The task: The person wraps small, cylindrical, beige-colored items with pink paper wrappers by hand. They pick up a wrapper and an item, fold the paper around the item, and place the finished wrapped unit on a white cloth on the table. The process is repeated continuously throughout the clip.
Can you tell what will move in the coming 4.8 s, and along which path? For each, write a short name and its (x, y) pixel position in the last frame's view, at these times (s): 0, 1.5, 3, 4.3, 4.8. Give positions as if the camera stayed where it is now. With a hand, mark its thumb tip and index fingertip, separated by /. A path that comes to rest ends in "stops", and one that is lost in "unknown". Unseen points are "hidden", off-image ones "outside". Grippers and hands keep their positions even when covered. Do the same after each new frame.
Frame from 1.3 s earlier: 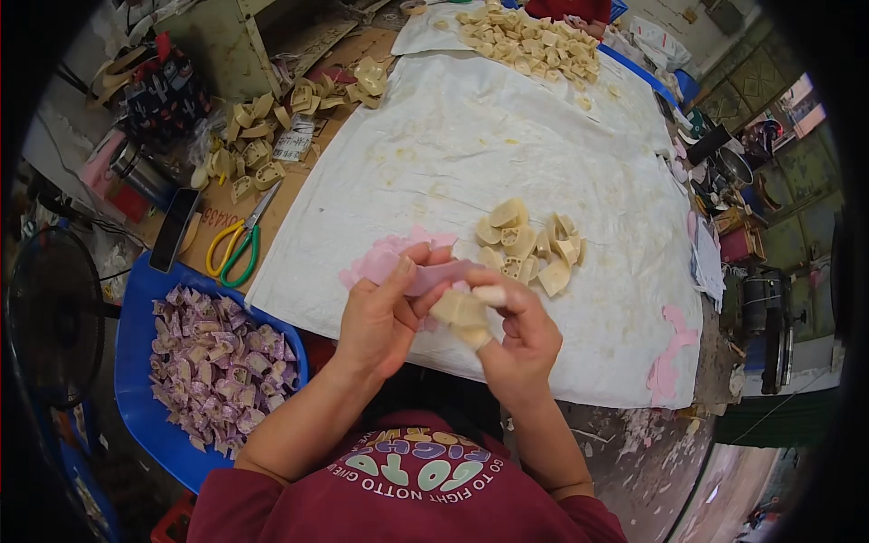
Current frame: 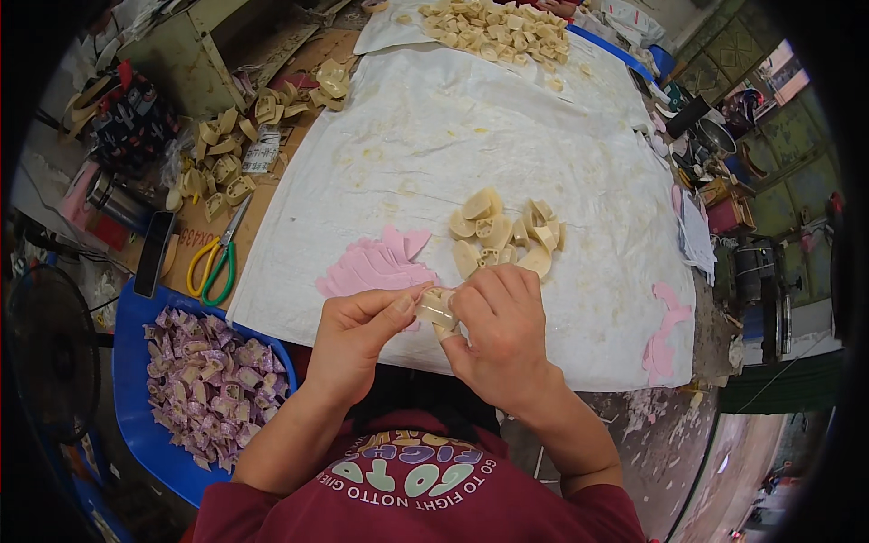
beige plastic shell piece: (436, 310) (431, 318) (435, 297) (416, 287) (425, 289)
pink glittery wrapper: (418, 293) (398, 310) (419, 290) (407, 287) (416, 280)
left hand: (409, 302)/(423, 292) (420, 300)/(422, 295) (421, 308)/(426, 294) (403, 267)/(424, 246) (408, 264)/(408, 220)
right hand: (454, 329)/(460, 313) (432, 322)/(444, 313) (435, 316)/(446, 289) (462, 291)/(457, 257) (432, 279)/(422, 242)

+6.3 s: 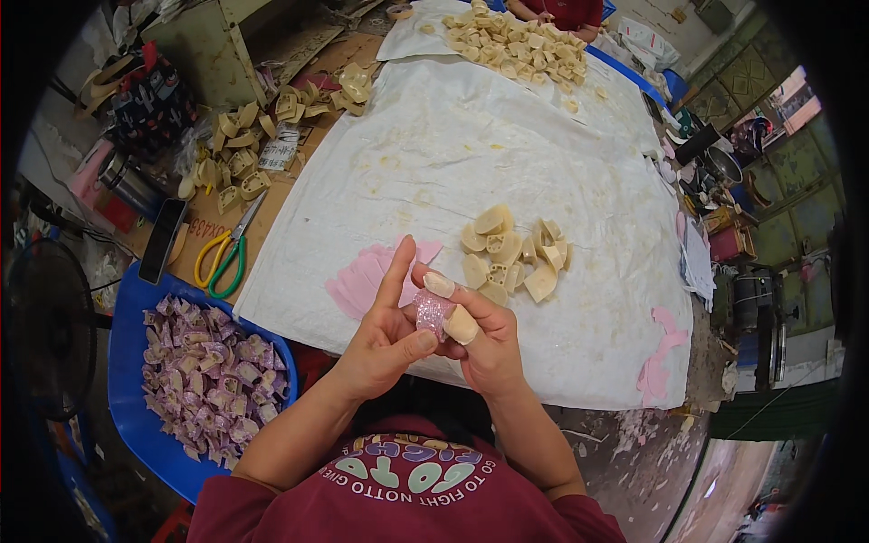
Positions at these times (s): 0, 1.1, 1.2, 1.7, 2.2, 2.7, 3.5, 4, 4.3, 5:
beige plastic shell piece: (437, 316) (445, 332) (451, 336) (437, 312) (436, 310) (441, 318) (417, 324) (432, 313) (429, 313) (397, 327)
pink glittery wrapper: (433, 314) (438, 332) (445, 332) (434, 304) (433, 300) (438, 308) (411, 320) (432, 306) (429, 308) (389, 323)
left hand: (435, 334)/(405, 245) (425, 346)/(442, 301) (432, 348)/(447, 305) (448, 323)/(428, 291) (447, 324)/(435, 290) (426, 320)/(443, 284) (436, 343)/(414, 324) (434, 320)/(441, 313) (436, 328)/(437, 311) (400, 343)/(394, 294)
right hand: (443, 322)/(430, 278) (462, 321)/(453, 309) (471, 323)/(458, 313) (461, 294)/(449, 279) (456, 309)/(445, 284) (454, 315)/(430, 333) (447, 328)/(429, 339) (456, 320)/(451, 315) (456, 320)/(452, 315) (421, 326)/(414, 326)

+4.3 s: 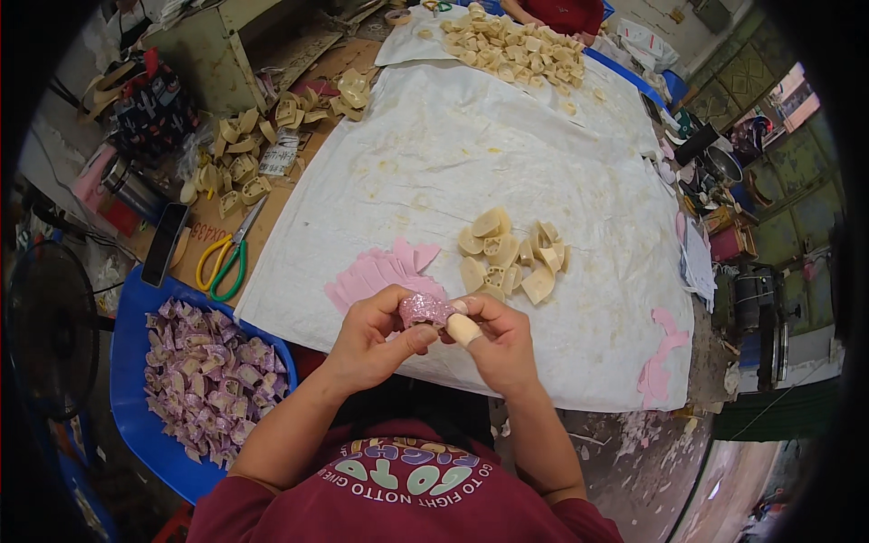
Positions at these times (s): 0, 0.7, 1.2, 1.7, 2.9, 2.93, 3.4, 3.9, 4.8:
beige plastic shell piece: (425, 315) (395, 329) hidden hidden hidden hidden hidden hidden hidden
pink glittery wrapper: (425, 310) (387, 325) hidden hidden hidden hidden hidden hidden hidden
beige plastic shell piece: (490, 295) (490, 295) (490, 295) (490, 295) (484, 320) (485, 322) (465, 333) (442, 342) (449, 319)
pink glittery wrapper: hidden hidden hidden (382, 288) (496, 270) (489, 269) (441, 293) (404, 307) (425, 299)
left hand: (432, 329)/(433, 313) (398, 345)/(391, 296) (271, 329)/(232, 287) (372, 319)/(373, 274) (488, 260)/(500, 258) (481, 259)/(494, 256) (407, 278)/(432, 268) (401, 304)/(437, 287) (420, 308)/(436, 292)
right hand: (453, 322)/(448, 317) (418, 328)/(412, 328) (392, 314)/(395, 301) (406, 308)/(400, 300) (489, 332)/(503, 314) (489, 333)/(503, 314) (471, 344)/(486, 310) (455, 349)/(462, 328) (473, 336)/(478, 317)

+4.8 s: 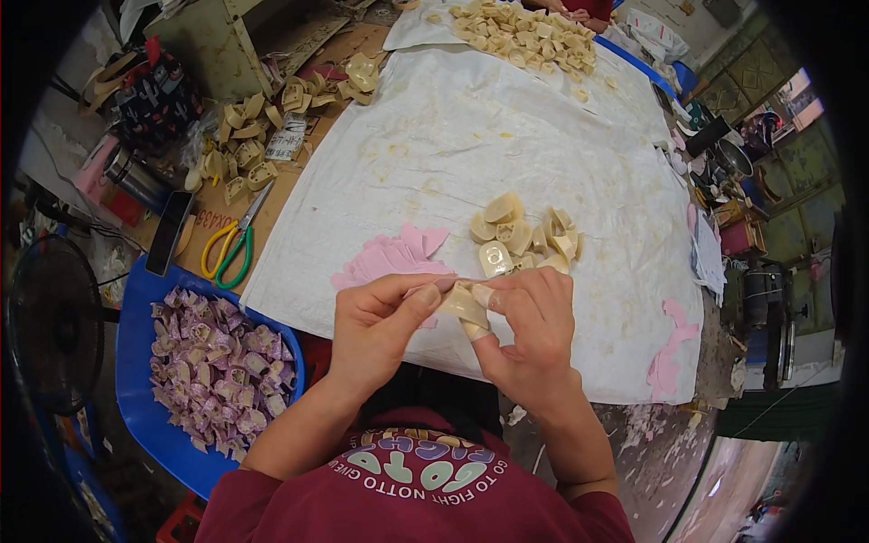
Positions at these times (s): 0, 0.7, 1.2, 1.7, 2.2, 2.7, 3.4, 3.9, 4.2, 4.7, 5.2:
beige plastic shell piece: (462, 305) (459, 304) (450, 314) (458, 310) (445, 329) (450, 342) (458, 308) (448, 304) (449, 309) (441, 292) (443, 297)
pink glittery wrapper: (437, 285) (442, 294) (433, 308) (428, 303) (455, 308) (480, 318) (443, 299) (434, 306) (429, 305) (444, 301) (441, 285)
left hand: (432, 294)/(448, 277) (435, 298)/(445, 280) (445, 293)/(459, 268) (446, 295)/(449, 288) (427, 343)/(426, 326) (432, 357)/(437, 352) (438, 315)/(444, 306) (445, 304)/(435, 295) (445, 309)/(440, 295) (421, 270)/(452, 245) (430, 264)/(427, 225)
right hand: (485, 323)/(492, 304) (479, 318)/(483, 300) (452, 325)/(460, 308) (450, 320)/(462, 310) (457, 341)/(469, 291) (515, 324)/(496, 314) (448, 320)/(465, 302) (464, 304)/(462, 291) (464, 306)/(462, 302) (486, 303)/(488, 259) (446, 290)/(440, 255)

